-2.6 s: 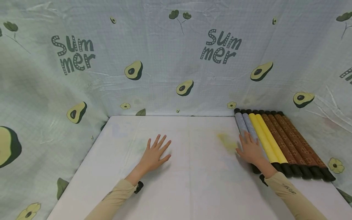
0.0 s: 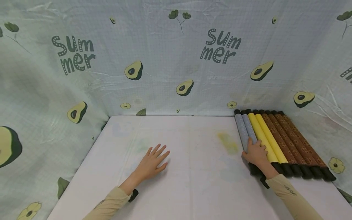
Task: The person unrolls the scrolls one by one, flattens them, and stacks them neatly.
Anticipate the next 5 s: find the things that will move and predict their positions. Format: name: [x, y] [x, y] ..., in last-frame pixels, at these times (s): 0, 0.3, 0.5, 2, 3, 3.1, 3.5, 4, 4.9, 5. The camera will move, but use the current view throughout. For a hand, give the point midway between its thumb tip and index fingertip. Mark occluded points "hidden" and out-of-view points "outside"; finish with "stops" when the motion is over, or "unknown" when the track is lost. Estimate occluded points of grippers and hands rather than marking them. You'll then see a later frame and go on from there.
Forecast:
blue-gray scroll: [249, 137] [248, 137] [247, 137] [212, 135] [190, 138] [190, 138] [188, 139] [185, 139] [182, 139] [182, 139]
right hand: [245, 145] [245, 146] [245, 147] [210, 144] [189, 145] [188, 145] [185, 147] [181, 149] [176, 148] [176, 148]

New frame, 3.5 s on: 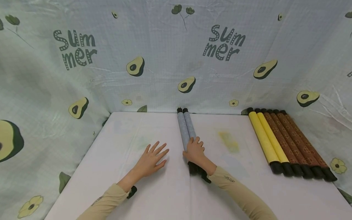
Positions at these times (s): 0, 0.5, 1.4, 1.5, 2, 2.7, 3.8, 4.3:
left hand: [165, 155] [166, 155] [165, 153] [165, 153] [166, 154] [171, 157] [177, 159] [175, 161]
right hand: [186, 144] [182, 147] [177, 145] [177, 145] [180, 150] [187, 156] [189, 156] [192, 158]

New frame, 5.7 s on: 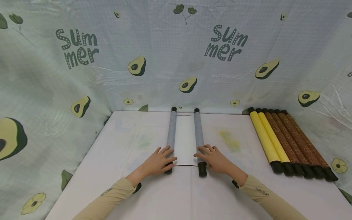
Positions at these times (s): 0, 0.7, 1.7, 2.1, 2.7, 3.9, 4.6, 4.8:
left hand: [173, 162] [169, 163] [163, 161] [162, 163] [158, 164] [150, 162] [147, 161] [147, 162]
right hand: [199, 157] [204, 159] [210, 158] [211, 159] [215, 161] [223, 162] [226, 161] [227, 162]

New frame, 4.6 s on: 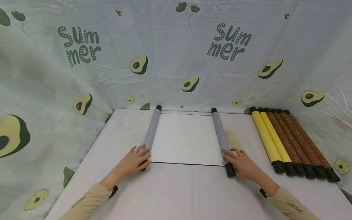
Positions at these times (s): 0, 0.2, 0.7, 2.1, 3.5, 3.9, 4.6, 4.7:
left hand: [148, 159] [148, 160] [145, 163] [138, 158] [129, 159] [130, 158] [139, 157] [140, 158]
right hand: [227, 161] [227, 161] [231, 163] [243, 165] [248, 166] [248, 164] [256, 156] [257, 154]

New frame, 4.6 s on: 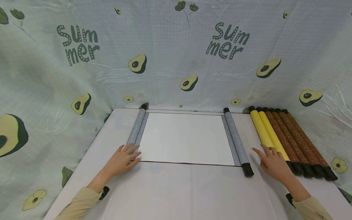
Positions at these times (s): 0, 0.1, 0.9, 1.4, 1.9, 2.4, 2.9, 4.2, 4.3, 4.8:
yellow scroll: [268, 134] [268, 134] [268, 134] [269, 134] [268, 135] [268, 135] [267, 135] [249, 132] [246, 132] [228, 134]
left hand: [138, 157] [140, 157] [151, 164] [156, 168] [157, 170] stops
right hand: [255, 155] [256, 154] [264, 149] [269, 147] [269, 148] [268, 149] [267, 148] [253, 146] [250, 146] [234, 147]

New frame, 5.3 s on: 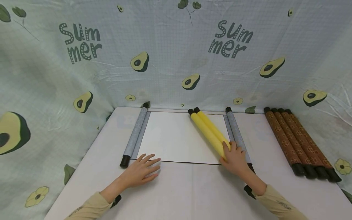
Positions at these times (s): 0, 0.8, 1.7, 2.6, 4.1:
yellow scroll: [213, 136] [194, 140] [190, 141] [192, 143] [190, 145]
right hand: [220, 149] [202, 153] [196, 158] [200, 140] [192, 139]

